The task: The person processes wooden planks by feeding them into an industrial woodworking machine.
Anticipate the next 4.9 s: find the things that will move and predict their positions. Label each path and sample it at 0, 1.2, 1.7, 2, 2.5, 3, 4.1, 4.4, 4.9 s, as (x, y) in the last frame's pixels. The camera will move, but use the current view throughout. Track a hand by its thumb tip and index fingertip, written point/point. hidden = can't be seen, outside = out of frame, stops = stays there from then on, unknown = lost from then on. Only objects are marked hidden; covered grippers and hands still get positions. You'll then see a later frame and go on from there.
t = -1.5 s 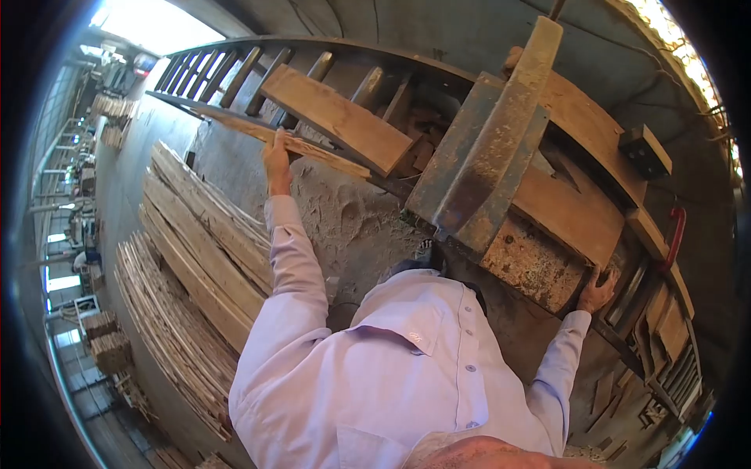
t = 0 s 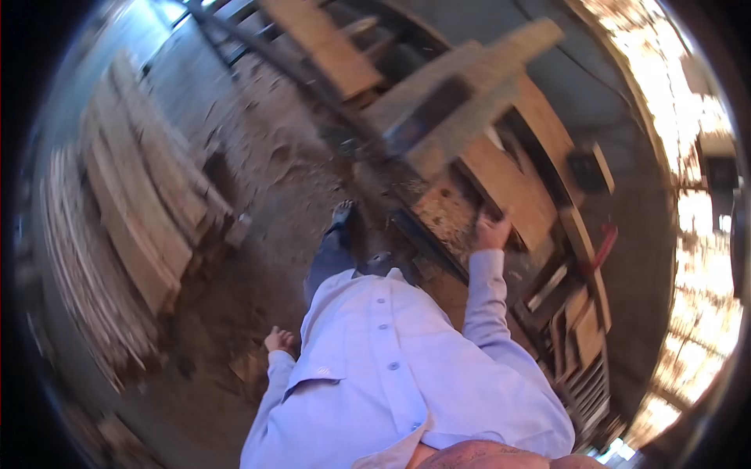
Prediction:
short wide wooden board: (507, 188) (441, 178) (455, 166) (455, 169) (452, 170) (456, 177) (457, 177) (446, 175) (439, 183)
left hand: (276, 323)/(278, 325) (379, 227)/(381, 219) (399, 206)/(399, 198) (402, 207)/(399, 199) (400, 205)/(399, 200) (403, 219)/(408, 224) (405, 223)/(412, 229) (395, 220)/(398, 226) (352, 177)/(341, 163)
right hand: (511, 210)/(503, 202) (488, 207)/(488, 202) (508, 271)/(509, 266) (514, 279)/(520, 277) (518, 272)/(531, 275) (518, 270)/(530, 274) (519, 272)/(530, 274) (519, 271)/(530, 274) (515, 266)/(521, 264)

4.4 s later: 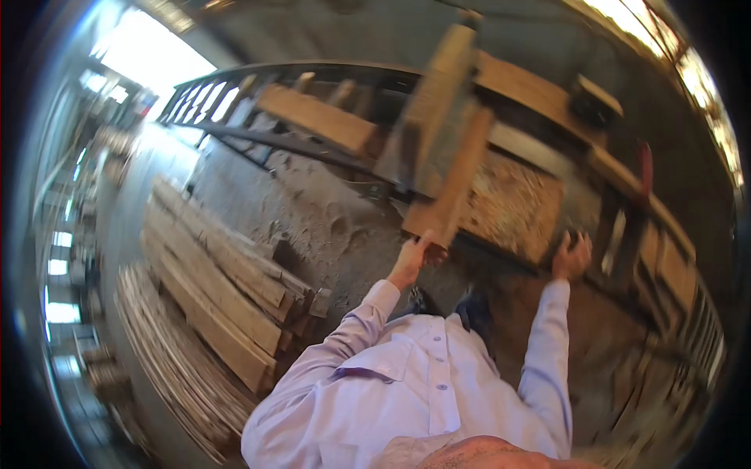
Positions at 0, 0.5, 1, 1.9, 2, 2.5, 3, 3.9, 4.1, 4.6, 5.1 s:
short wide wooden board: (454, 176) (452, 186) (452, 189) (475, 213) (475, 215) (479, 227) (516, 252) (503, 394) (470, 397) (488, 439) hidden
short narrow wood offcut: hidden hidden hidden (393, 210) (388, 219) (349, 301) (341, 250) hidden hidden hidden hidden
left hand: (429, 233)/(437, 238) (380, 211)/(369, 204) (401, 232)/(399, 232) (393, 244)/(398, 248) (382, 264)/(387, 266) (343, 345)/(349, 347) (341, 272)/(347, 278) (377, 309)/(375, 303) (388, 297)/(386, 293) (435, 281)/(431, 279) (418, 299)/(414, 298)
right hand: (569, 234)/(581, 232) (563, 231)/(569, 227) (468, 225)/(459, 223) (491, 253)/(486, 257) (492, 253)/(487, 259) (486, 268)/(489, 261) (509, 302)/(516, 293) (506, 400)/(503, 397) (477, 403)/(474, 402) (462, 451)/(454, 455) (526, 337)/(524, 336)

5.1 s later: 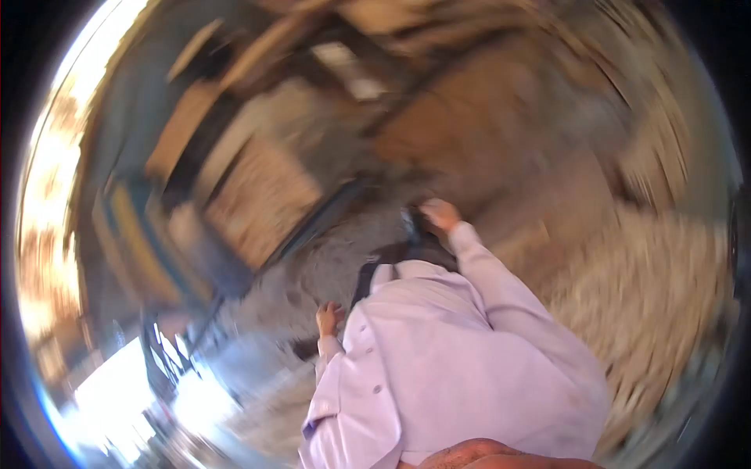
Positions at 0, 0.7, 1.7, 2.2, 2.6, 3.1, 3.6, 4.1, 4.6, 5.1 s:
medium-length reddish wooden board: (177, 322) (177, 322) (178, 317) (184, 307) (189, 305) (199, 309) (193, 302) (189, 295) (230, 207) (229, 186)
left hand: (335, 302)/(336, 302) (292, 343)/(295, 338) (180, 312)/(170, 315) (172, 316)/(166, 322) (160, 310)/(160, 330) (167, 304)/(161, 321) (173, 288)/(170, 306) (180, 300)/(178, 305) (229, 292)/(239, 283) (225, 220)/(241, 217)
right hand: (423, 211)/(425, 209) (406, 206)/(411, 206) (296, 256)/(300, 250) (268, 255)/(270, 247) (279, 259)/(283, 250) (258, 270)/(261, 262) (228, 297)/(239, 300) (227, 285)/(238, 281) (261, 149)/(268, 151) (272, 126)/(277, 109)

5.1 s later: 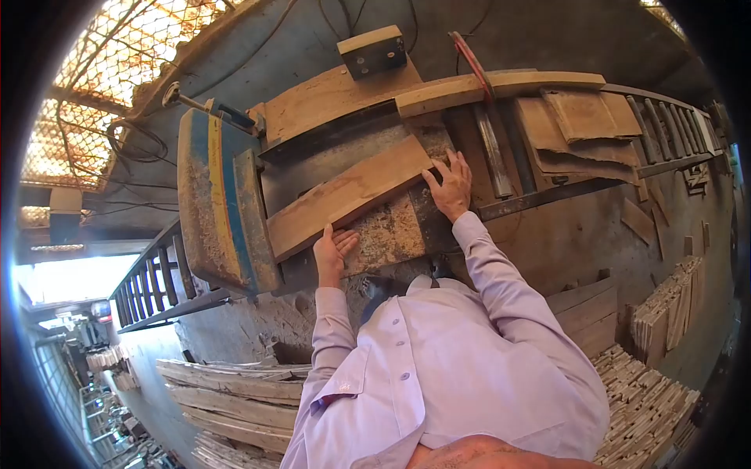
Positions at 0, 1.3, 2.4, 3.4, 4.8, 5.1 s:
medium-length reddish wooden board: (349, 196) (348, 164) (337, 166) (344, 164) (342, 167) (324, 182)
left hand: (326, 223)/(341, 228) (330, 182)/(338, 185) (358, 293)/(365, 294) (344, 371)/(346, 371) (371, 375)/(370, 374) (380, 372)/(373, 369)
right hand: (427, 173)/(436, 160) (428, 148)/(437, 142) (415, 151)/(448, 137) (412, 153)/(446, 135) (412, 159)/(430, 142) (383, 180)/(390, 175)

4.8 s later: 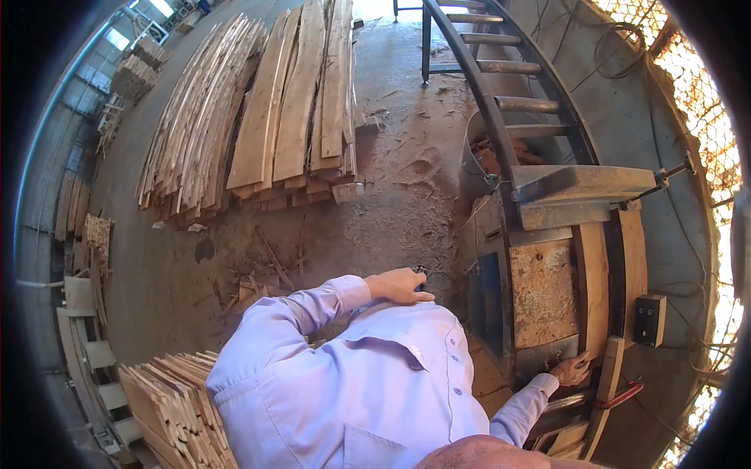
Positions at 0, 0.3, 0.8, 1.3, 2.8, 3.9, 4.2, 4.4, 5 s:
medium-length reddish wooden board: (593, 287) (594, 277) (596, 270) (580, 314) outside hidden hidden hidden hidden
left hand: (431, 299)/(419, 287) (432, 307)/(425, 292) (422, 313)/(418, 298) (428, 306)/(427, 294) (437, 298)/(433, 289) (331, 303)/(327, 315) (300, 295)/(302, 310) (284, 283)/(288, 297) (263, 246)/(267, 257)
right hand: (588, 351)/(589, 362) (584, 329)/(582, 332) (584, 296)/(576, 285) (573, 337)/(567, 330) outside (467, 353)/(465, 356) (435, 324)/(439, 327) (413, 290)/(416, 293) (372, 217)/(380, 222)

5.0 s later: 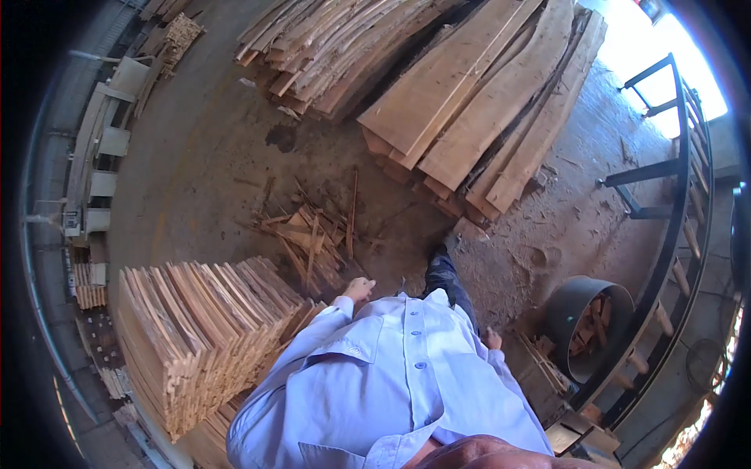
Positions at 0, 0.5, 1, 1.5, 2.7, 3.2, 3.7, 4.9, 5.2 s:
long rough-edged wooden plank: (444, 76) (444, 76) (444, 76) (437, 83) (436, 81) (451, 71) (464, 82) (488, 200) (493, 195)
left hand: (375, 280)/(370, 290) (353, 185)/(349, 193) (359, 128)/(355, 132) (365, 110)/(356, 112) (366, 108)/(360, 111) (379, 117)/(376, 122) (400, 127)/(399, 130) (497, 156)/(483, 166) (504, 162)/(499, 165)
right hand: (485, 325)/(485, 329) (521, 207)/(519, 208) (467, 262)/(471, 268) (445, 231)/(446, 240) (412, 196)/(416, 204) (408, 185)/(411, 193) (416, 187)/(416, 196) (436, 399)/(432, 389) (446, 402)/(440, 394)

